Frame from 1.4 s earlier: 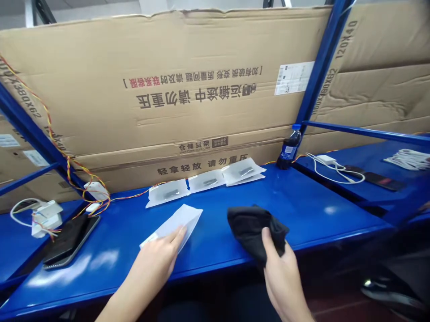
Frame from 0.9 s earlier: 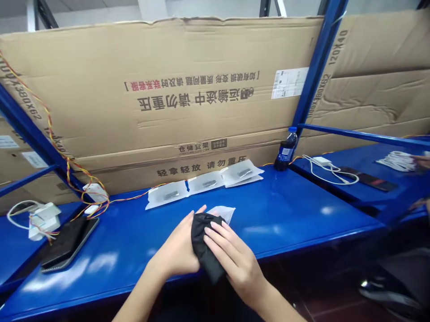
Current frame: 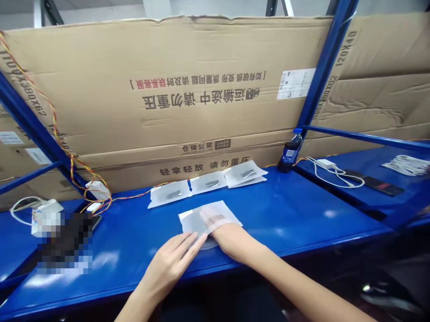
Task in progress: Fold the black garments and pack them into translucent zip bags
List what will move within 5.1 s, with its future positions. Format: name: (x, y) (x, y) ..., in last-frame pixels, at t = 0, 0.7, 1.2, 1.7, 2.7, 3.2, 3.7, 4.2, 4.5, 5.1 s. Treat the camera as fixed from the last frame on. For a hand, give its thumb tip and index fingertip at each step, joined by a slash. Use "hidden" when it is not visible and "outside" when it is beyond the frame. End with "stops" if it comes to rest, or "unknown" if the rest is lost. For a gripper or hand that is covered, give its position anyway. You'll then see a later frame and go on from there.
translucent zip bag: (210, 221) (210, 222) (201, 227) (180, 205) (173, 184) stops
black garment: (200, 223) (217, 225) hidden hidden hidden hidden hidden hidden hidden hidden
translucent zip bag: (208, 182) (208, 182) (208, 182) (208, 182) (206, 178) (202, 229) (196, 233) (175, 218) (184, 225) (184, 225)
black garment: hidden hidden hidden hidden hidden (201, 228) (196, 234) (176, 219) (184, 227) (184, 228)
left hand: (187, 251)/(207, 239) (197, 247)/(204, 251) (169, 250)/(178, 251) (161, 235)/(160, 226) (173, 238)/(174, 235) (190, 193)/(189, 197) (192, 198)/(187, 206) (174, 188)/(170, 194) (184, 192)/(180, 198) (184, 192)/(181, 199)
right hand: (212, 230)/(195, 222) (208, 252)/(202, 248) (240, 223)/(232, 222) (185, 204)/(174, 199) (214, 173)/(214, 180) (201, 201)/(207, 202) (192, 204)/(196, 207) (189, 206)/(194, 209) (193, 209)/(192, 208) (194, 210)/(194, 211)

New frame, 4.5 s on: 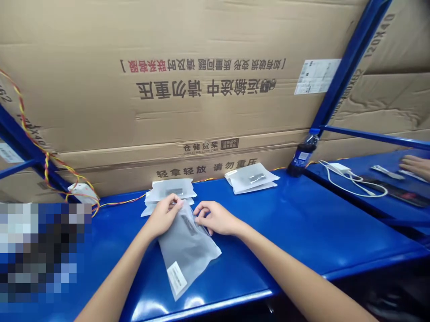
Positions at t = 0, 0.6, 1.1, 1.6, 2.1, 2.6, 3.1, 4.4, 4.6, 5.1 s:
translucent zip bag: (187, 248) (187, 249) (188, 253) (190, 259) (161, 261) (124, 266) stops
black garment: (185, 245) (185, 247) (186, 249) (193, 249) (222, 239) (218, 240) (236, 240) (249, 261) (250, 263) (240, 274)
left hand: (185, 201)/(180, 208) (185, 202)/(181, 208) (185, 203)/(182, 209) (192, 208)/(190, 214) (161, 213)/(161, 215) (210, 244)/(213, 227) (205, 249)/(209, 235) (209, 302)/(215, 301) (221, 257)/(223, 254) (212, 220)/(209, 227)
right hand: (196, 222)/(195, 219) (196, 223)/(196, 224) (192, 227)/(193, 221) (190, 244)/(196, 234) (229, 231)/(234, 219) (211, 242)/(207, 222) (263, 234)/(264, 212) (323, 276)/(323, 280) (293, 251)/(286, 244) (267, 211)/(261, 212)

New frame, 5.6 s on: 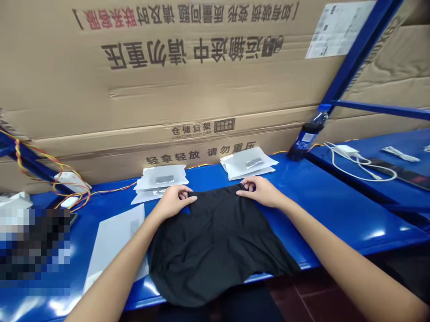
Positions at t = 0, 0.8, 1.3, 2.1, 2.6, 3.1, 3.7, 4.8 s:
translucent zip bag: (116, 247) (116, 247) (116, 247) (116, 247) (116, 247) (116, 247) (116, 247) (111, 256)
black garment: (216, 243) (218, 247) (219, 253) (220, 232) (221, 231) (228, 233) (223, 233) (211, 254)
left hand: (199, 198)/(194, 195) (190, 213)/(194, 215) outside/(198, 305) (179, 224)/(187, 217) (219, 278)/(220, 238) (221, 279)/(225, 249) (206, 276)/(209, 252) (128, 251)/(138, 238)
right hand: (236, 193)/(240, 188) (257, 197)/(255, 197) (301, 276)/(279, 260) (260, 209)/(255, 203) (261, 198)/(263, 203) (248, 200)/(243, 196) (249, 222)/(261, 225) (206, 288)/(199, 242)

